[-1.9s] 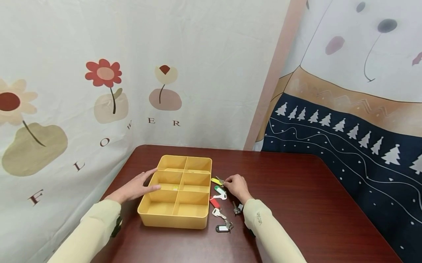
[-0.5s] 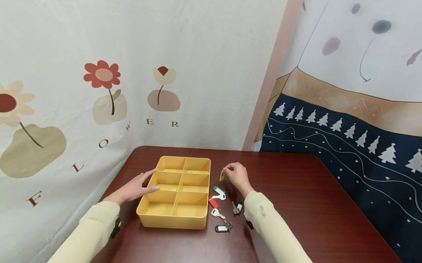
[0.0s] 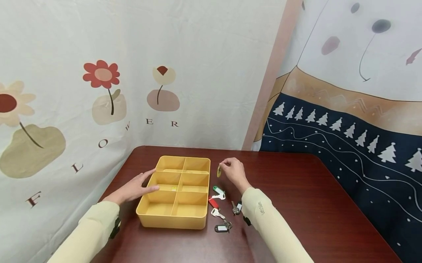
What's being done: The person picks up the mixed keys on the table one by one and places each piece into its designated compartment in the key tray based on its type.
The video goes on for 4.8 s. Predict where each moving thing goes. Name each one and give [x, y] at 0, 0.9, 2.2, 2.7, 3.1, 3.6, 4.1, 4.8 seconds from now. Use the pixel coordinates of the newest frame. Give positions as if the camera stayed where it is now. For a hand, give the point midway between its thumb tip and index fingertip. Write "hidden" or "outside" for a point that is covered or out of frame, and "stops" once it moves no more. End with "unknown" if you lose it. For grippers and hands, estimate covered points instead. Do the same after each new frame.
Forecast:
key with yellow tag: [219, 172] [207, 160] [169, 172] [168, 188] stops
right hand: [214, 166] [201, 157] [162, 167] [160, 168] [173, 161] [193, 153] [212, 153] [225, 165]

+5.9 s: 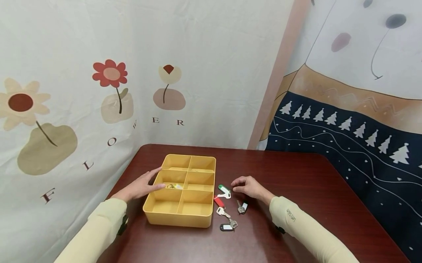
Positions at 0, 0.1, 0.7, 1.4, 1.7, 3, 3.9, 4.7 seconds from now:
key with green tag: [224, 191] [224, 191] [224, 191] [224, 189] [231, 182] [214, 171] [201, 176] [203, 189]
right hand: [226, 189] [226, 189] [224, 192] [224, 187] [224, 180] [207, 164] [194, 168] [202, 165]

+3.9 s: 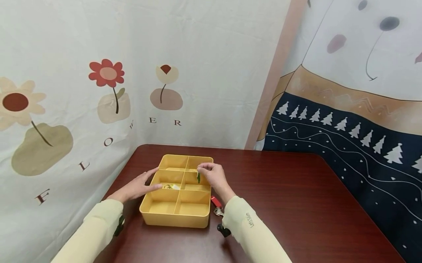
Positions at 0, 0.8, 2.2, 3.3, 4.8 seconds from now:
key with green tag: [198, 177] [200, 189] stops
right hand: [192, 169] [200, 165] [223, 170] [220, 194] [217, 207]

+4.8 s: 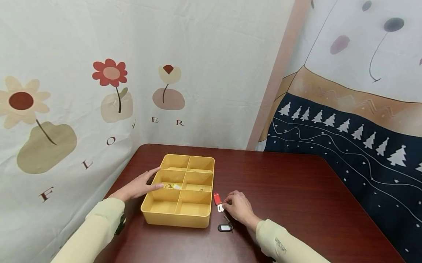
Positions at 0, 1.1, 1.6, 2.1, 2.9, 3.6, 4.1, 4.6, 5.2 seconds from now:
key with red tag: [218, 202] [227, 176] [218, 171] [202, 173] [168, 186] [161, 206] stops
right hand: [218, 208] [222, 173] [214, 168] [197, 168] [163, 180] [163, 177] [178, 168] [195, 165] [216, 170]

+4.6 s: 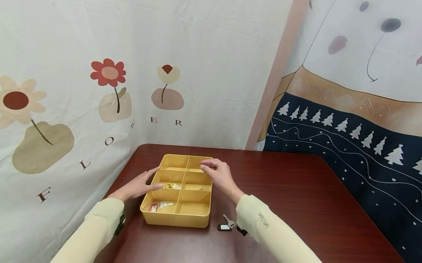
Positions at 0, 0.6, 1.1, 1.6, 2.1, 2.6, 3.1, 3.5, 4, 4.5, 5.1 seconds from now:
key with black tag: [240, 207] [240, 207] [240, 207] [240, 207] [240, 209] [238, 209] [238, 205] [230, 198] [222, 188] [202, 186] [192, 191]
right hand: [195, 166] [215, 170] [231, 184] [235, 205] [232, 211] [233, 213] [231, 208] [227, 197] [216, 185] [198, 180] [186, 185]

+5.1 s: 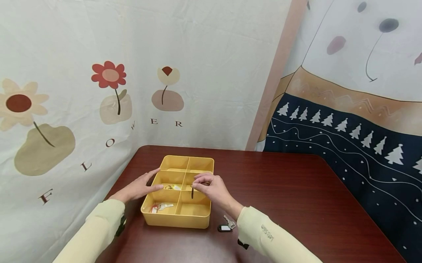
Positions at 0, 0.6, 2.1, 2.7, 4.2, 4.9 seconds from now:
key with black tag: [193, 191] [197, 210] stops
key with black tag: [227, 226] [227, 226] [227, 226] [227, 226] [224, 205] [203, 196]
right hand: [186, 186] [185, 185] [222, 205] [226, 225] [219, 201] [197, 192]

